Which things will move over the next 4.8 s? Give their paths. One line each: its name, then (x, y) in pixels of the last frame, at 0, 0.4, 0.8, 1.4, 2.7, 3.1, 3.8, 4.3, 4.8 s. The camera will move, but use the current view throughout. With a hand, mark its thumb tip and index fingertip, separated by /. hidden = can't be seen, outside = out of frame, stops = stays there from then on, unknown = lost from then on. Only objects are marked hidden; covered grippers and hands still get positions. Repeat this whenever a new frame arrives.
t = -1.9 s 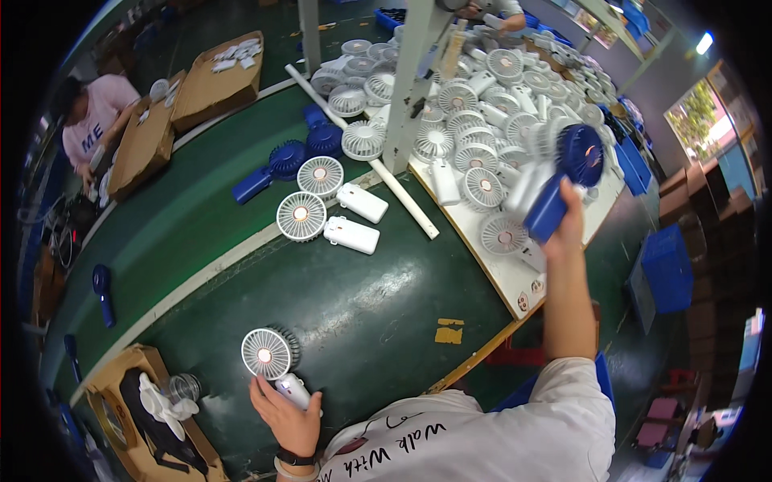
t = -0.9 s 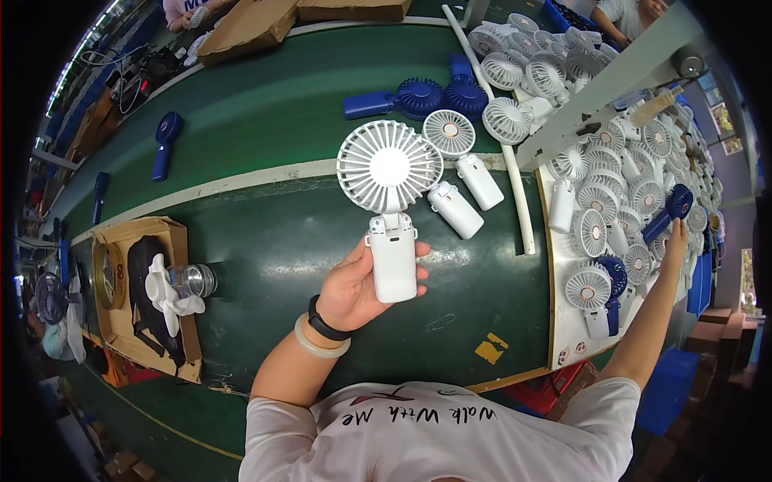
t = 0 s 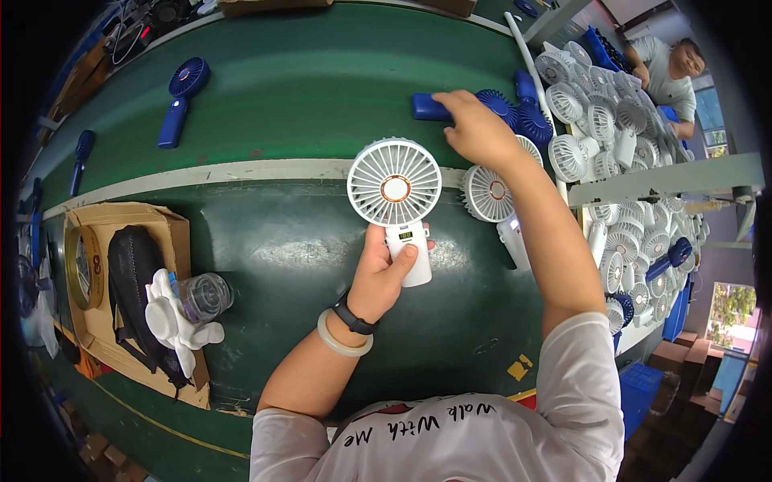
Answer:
white handheld fan: (401, 213) (395, 211) (398, 212) (385, 179) hidden hidden hidden hidden hidden
blue handheld fan: (468, 108) (427, 86) (464, 179) (456, 245) (433, 227) (421, 224) (406, 224) (408, 226) (390, 213)
white handheld fan: (501, 214) (501, 214) (501, 214) (501, 214) (501, 214) (513, 213) (490, 193) (482, 195) (476, 204)
left hand: (414, 244)/(403, 209) (410, 244)/(402, 209) (411, 244)/(404, 207) (385, 247)/(398, 205) (415, 258)/(435, 229) (388, 239)/(429, 220) (412, 253)/(404, 216) (418, 258)/(408, 216) (419, 262)/(388, 216)
right hand: (452, 127)/(437, 98) (414, 112)/(393, 84) (489, 224)/(511, 203) (421, 215)/(402, 218) (456, 314)/(455, 297) (536, 254)/(497, 230) (522, 214)/(468, 197) (516, 212)/(462, 199) (482, 233)/(461, 208)

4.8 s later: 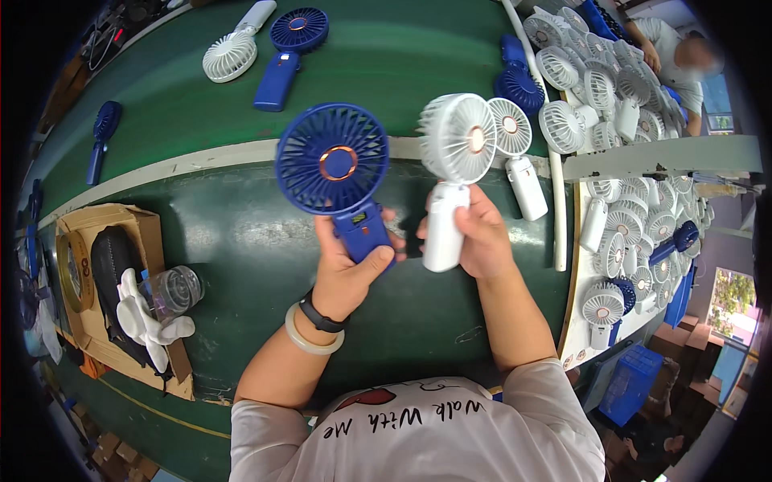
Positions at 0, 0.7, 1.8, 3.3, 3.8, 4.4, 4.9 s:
blue handheld fan: (347, 193) (350, 225) (347, 231) (378, 262) (581, 255) (620, 313) (652, 328)
white handheld fan: (454, 180) (452, 178) (370, 186) (365, 192) (566, 244) (624, 312) (656, 323)
white handheld fan: (516, 155) (516, 155) (495, 159) (405, 160) (529, 240) (616, 317) (653, 314)
left hand: (388, 246)/(354, 195) (398, 275)/(388, 231) (398, 285)/(390, 215) (403, 310)/(408, 245) (383, 227)/(380, 205) (495, 319)/(500, 243) (513, 375)/(554, 370)
right hand: (460, 212)/(438, 184) (440, 208)/(440, 176) (518, 181)/(488, 159) (380, 318)/(411, 206) (585, 304)/(526, 234) (611, 355)/(589, 295) (625, 370)/(624, 314)

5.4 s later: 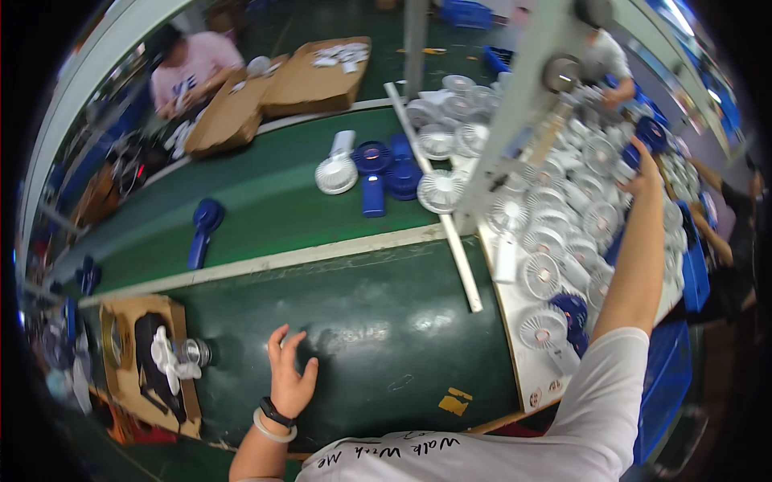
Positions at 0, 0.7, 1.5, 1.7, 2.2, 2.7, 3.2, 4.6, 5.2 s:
blue handheld fan: (643, 142) (629, 138) (609, 133) stops
white handheld fan: (338, 165) (349, 163) (339, 310) (326, 341) (307, 355) (307, 355) (314, 354) (329, 369) (329, 369)
blue handheld fan: (373, 175) (373, 175) (373, 175) (373, 175) (373, 175) (373, 175) (373, 175) (417, 286) (369, 317)
blue handheld fan: (204, 230) (204, 230) (204, 230) (204, 230) (204, 230) (204, 230) (204, 230) (204, 230) (315, 196)
left hand: (311, 361)/(303, 335) (345, 194)/(318, 161) (283, 332)/(298, 272) (273, 329)/(298, 294) (268, 336)/(258, 309) (339, 383)/(332, 362) (336, 388)/(337, 372) (304, 364)/(292, 336) (319, 223)/(302, 196)
right hand: (631, 137)/(628, 147) (628, 153)/(644, 156) (434, 348)/(416, 287) (356, 387)/(342, 330) (344, 386)/(331, 362) (363, 356)/(356, 344) (380, 237)/(387, 206) (450, 330)/(451, 330) (387, 320)/(384, 307)

